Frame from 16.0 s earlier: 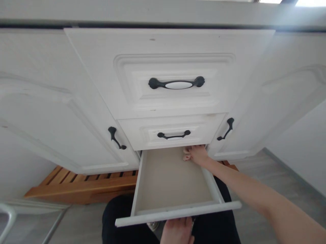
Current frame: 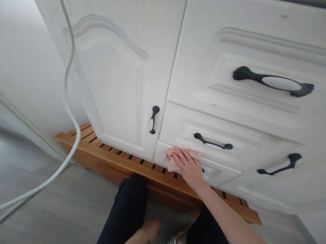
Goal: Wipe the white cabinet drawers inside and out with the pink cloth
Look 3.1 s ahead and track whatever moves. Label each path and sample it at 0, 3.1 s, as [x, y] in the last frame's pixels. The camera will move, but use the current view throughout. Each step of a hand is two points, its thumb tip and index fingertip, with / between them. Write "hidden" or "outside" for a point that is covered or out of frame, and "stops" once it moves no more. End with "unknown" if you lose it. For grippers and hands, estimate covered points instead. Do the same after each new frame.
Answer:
left hand: [156, 239]/[161, 233] [159, 236]/[165, 218]

